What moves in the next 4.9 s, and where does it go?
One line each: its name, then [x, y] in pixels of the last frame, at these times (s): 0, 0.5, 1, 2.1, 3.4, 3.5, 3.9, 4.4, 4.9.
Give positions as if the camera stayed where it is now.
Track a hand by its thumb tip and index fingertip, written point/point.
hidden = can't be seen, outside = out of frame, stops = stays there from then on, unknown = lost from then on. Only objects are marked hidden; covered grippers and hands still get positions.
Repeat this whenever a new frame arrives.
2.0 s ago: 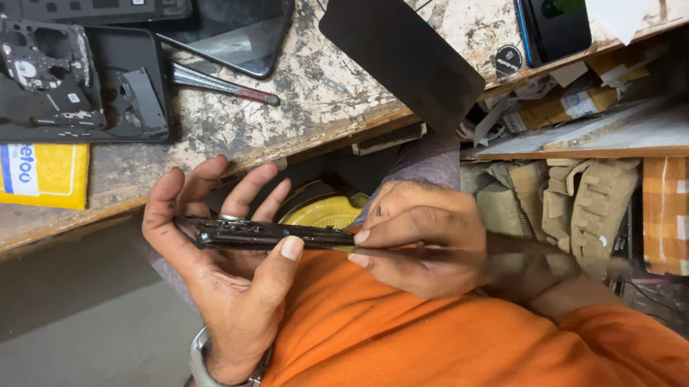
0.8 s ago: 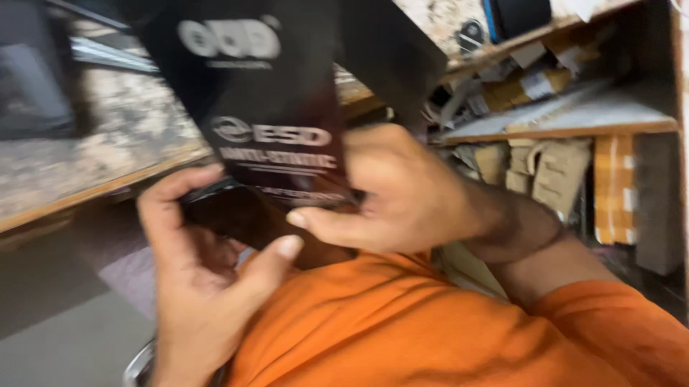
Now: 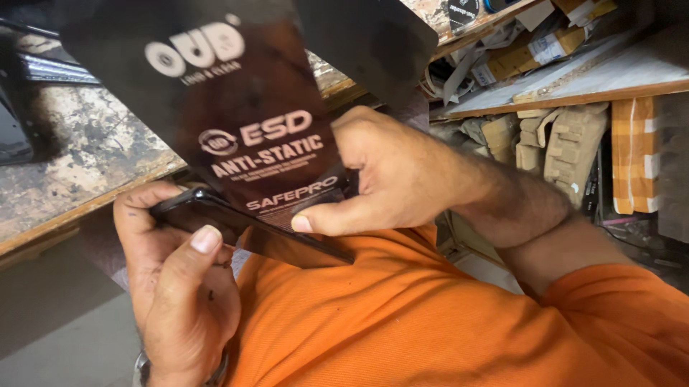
black smartphone with exposed internals: [253, 232] [249, 237] [226, 220] [240, 212] [247, 212] [251, 212] [157, 242] [171, 254] [187, 247]
black plastic card printed ESD Anti-Static: [231, 113] [191, 169] [196, 171] [288, 178] [302, 162] [302, 157] [162, 284] [140, 205] [259, 199]
left hand: [208, 239]/[174, 199] [219, 242]/[150, 176] [251, 227]/[185, 195] [271, 220]/[198, 196] [290, 224]/[184, 170] [295, 225]/[182, 167] [226, 270]/[110, 176] [188, 259]/[102, 200] [207, 254]/[92, 187]
right hand: [301, 225]/[277, 200] [302, 227]/[290, 200] [318, 238]/[301, 214] [338, 238]/[327, 214] [324, 236]/[310, 223] [324, 232]/[308, 220] [274, 310]/[240, 288] [266, 284]/[272, 253] [315, 275]/[289, 248]

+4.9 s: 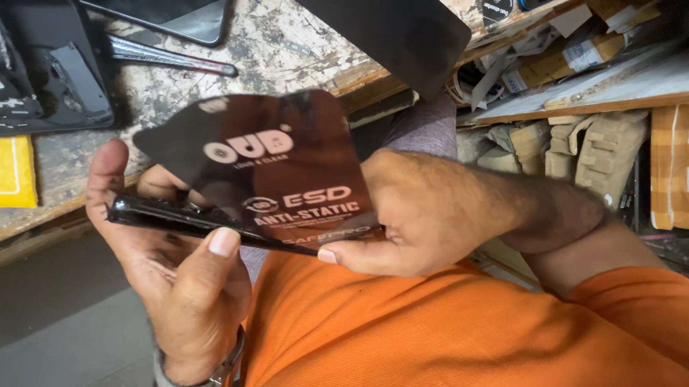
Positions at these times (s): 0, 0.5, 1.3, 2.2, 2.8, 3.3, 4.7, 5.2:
black smartphone with exposed internals: [207, 227] [212, 230] [241, 238] [247, 257] [243, 261] [239, 263] [274, 238] [268, 251]
black plastic card printed ESD Anti-Static: [280, 183] [366, 173] [386, 151] [489, 270] [510, 324] [462, 349] [334, 114] [404, 144]
left hand: [226, 234]/[121, 162] [220, 236]/[95, 156] [290, 254]/[141, 168] [304, 255]/[151, 217] [314, 265]/[151, 212] [310, 260]/[140, 213] [297, 259]/[209, 141] [254, 205]/[287, 215]
right hand: [332, 264]/[307, 235] [335, 261]/[322, 245] [343, 242]/[328, 218] [361, 257]/[370, 246] [330, 283]/[332, 265] [363, 292]/[367, 278] [291, 215]/[274, 175] [333, 215]/[325, 194]

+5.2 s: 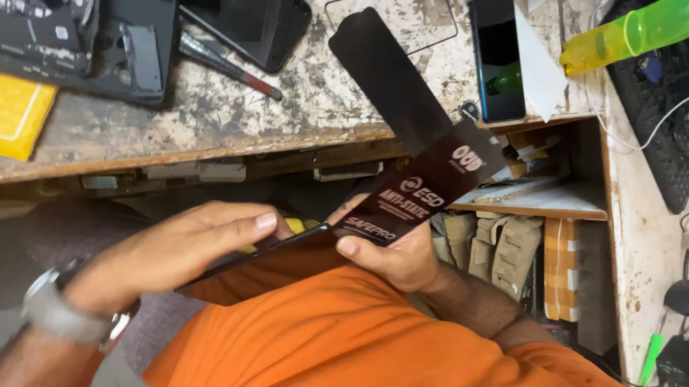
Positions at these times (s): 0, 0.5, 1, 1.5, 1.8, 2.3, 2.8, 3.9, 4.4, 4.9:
black smartphone with exposed internals: [269, 267] [327, 261] [330, 261] [322, 261] [322, 262] [326, 275] [320, 260] [320, 258] [309, 260] [303, 267]
black plastic card printed ESD Anti-Static: [418, 191] [454, 212] [460, 287] [453, 284] [451, 284] [448, 281] [485, 238] [445, 253] [433, 281] [400, 324]
left hand: [274, 217]/[290, 237] [295, 259]/[300, 277] [303, 265]/[324, 259] [299, 266]/[328, 257] [298, 266]/[326, 258] [316, 287]/[333, 263] [294, 259]/[313, 254] [298, 252]/[307, 262] [296, 249]/[289, 276] [301, 250]/[286, 282]
right hand: [343, 240]/[340, 220] [362, 253]/[371, 239] [360, 258]/[373, 248] [353, 258]/[364, 248] [354, 261]/[364, 247] [340, 275]/[349, 261] [378, 250]/[390, 233] [344, 257]/[354, 241] [353, 259]/[348, 243] [336, 272]/[329, 258]

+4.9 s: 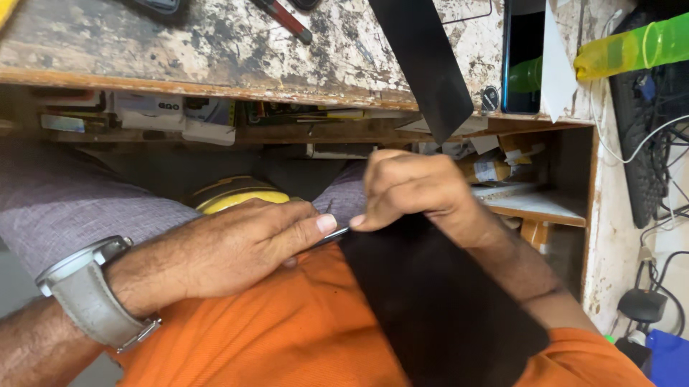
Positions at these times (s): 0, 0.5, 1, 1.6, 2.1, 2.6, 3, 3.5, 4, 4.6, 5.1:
black smartphone with exposed internals: [325, 240] [278, 234] [290, 217] [304, 215] [302, 215] [298, 215] [306, 217] [305, 218] [327, 213] [273, 197] [264, 217]
black plastic card printed ESD Anti-Static: [441, 306] [439, 172] [442, 197] [470, 235] [473, 261] [440, 190] [474, 247] [457, 286] [448, 219] [466, 231] [463, 326]
left hand: [330, 221]/[301, 255] [265, 156]/[300, 209] [215, 138]/[237, 164] [242, 116]/[256, 160] [234, 128]/[253, 170] [232, 129]/[232, 180] [256, 140]/[239, 195] [252, 136]/[236, 197] [296, 145]/[271, 187] [152, 112]/[197, 153] [116, 150]/[181, 178]
right hand: [373, 246]/[365, 231] [358, 221]/[363, 207] [360, 240]/[361, 221] [369, 222]/[376, 217] [364, 225]/[376, 217] [361, 231]/[365, 214] [360, 242]/[380, 245] [360, 237]/[393, 247] [350, 210]/[351, 212] [359, 246]/[383, 252] [374, 248]/[383, 242]

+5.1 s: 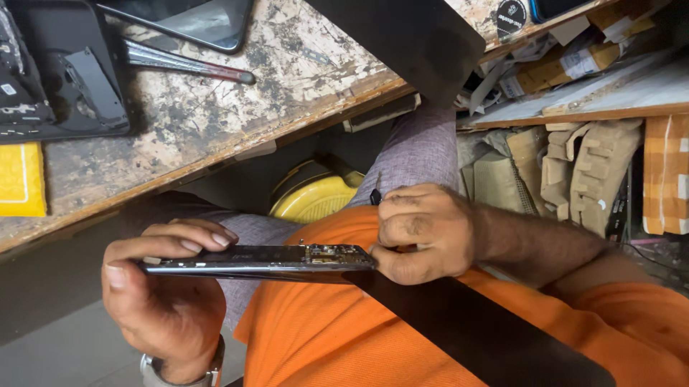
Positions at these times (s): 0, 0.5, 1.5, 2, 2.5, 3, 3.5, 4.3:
black smartphone with exposed internals: [258, 263] [260, 261] [315, 233] [295, 249] [281, 249] [183, 198] [100, 256] [166, 206]
black plastic card printed ESD Anti-Static: [479, 333] [513, 281] [407, 63] [386, 53] [363, 37] [467, 96] [602, 115] [506, 138]
left hand: [106, 273]/[180, 256] [103, 280]/[177, 258] [334, 285]/[269, 192] [334, 283]/[264, 194] [306, 283]/[260, 185] [221, 229]/[146, 135] [125, 336]/[104, 112] [262, 224]/[69, 160]
right hand: [374, 261]/[379, 255] [374, 290]/[380, 258] [368, 210]/[357, 183] [331, 198]/[335, 206] [314, 137]/[303, 131] [337, 267]/[326, 190] [382, 273]/[383, 220] [341, 263]/[338, 223]

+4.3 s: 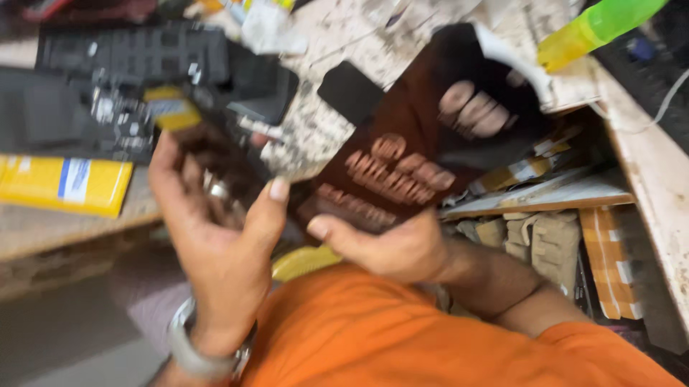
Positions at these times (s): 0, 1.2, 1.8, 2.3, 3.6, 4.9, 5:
black smartphone with exposed internals: [224, 167] [236, 171] [206, 153] [214, 148] [204, 136] [196, 131] [203, 128]
black plastic card printed ESD Anti-Static: [420, 145] [442, 148] [366, 157] [371, 143] [377, 124] [313, 116] [316, 118]
left hand: [277, 189]/[181, 131] [269, 181]/[206, 127] [250, 179]/[175, 132] [254, 164]/[175, 117] [244, 152]/[171, 105] [250, 149]/[168, 101] [253, 159]/[174, 110]
right hand: [323, 228]/[324, 194] [315, 213]/[311, 183] [304, 233]/[298, 195] [297, 227]/[290, 194] [301, 207]/[303, 192] [294, 220]/[281, 189] [291, 221]/[279, 185]

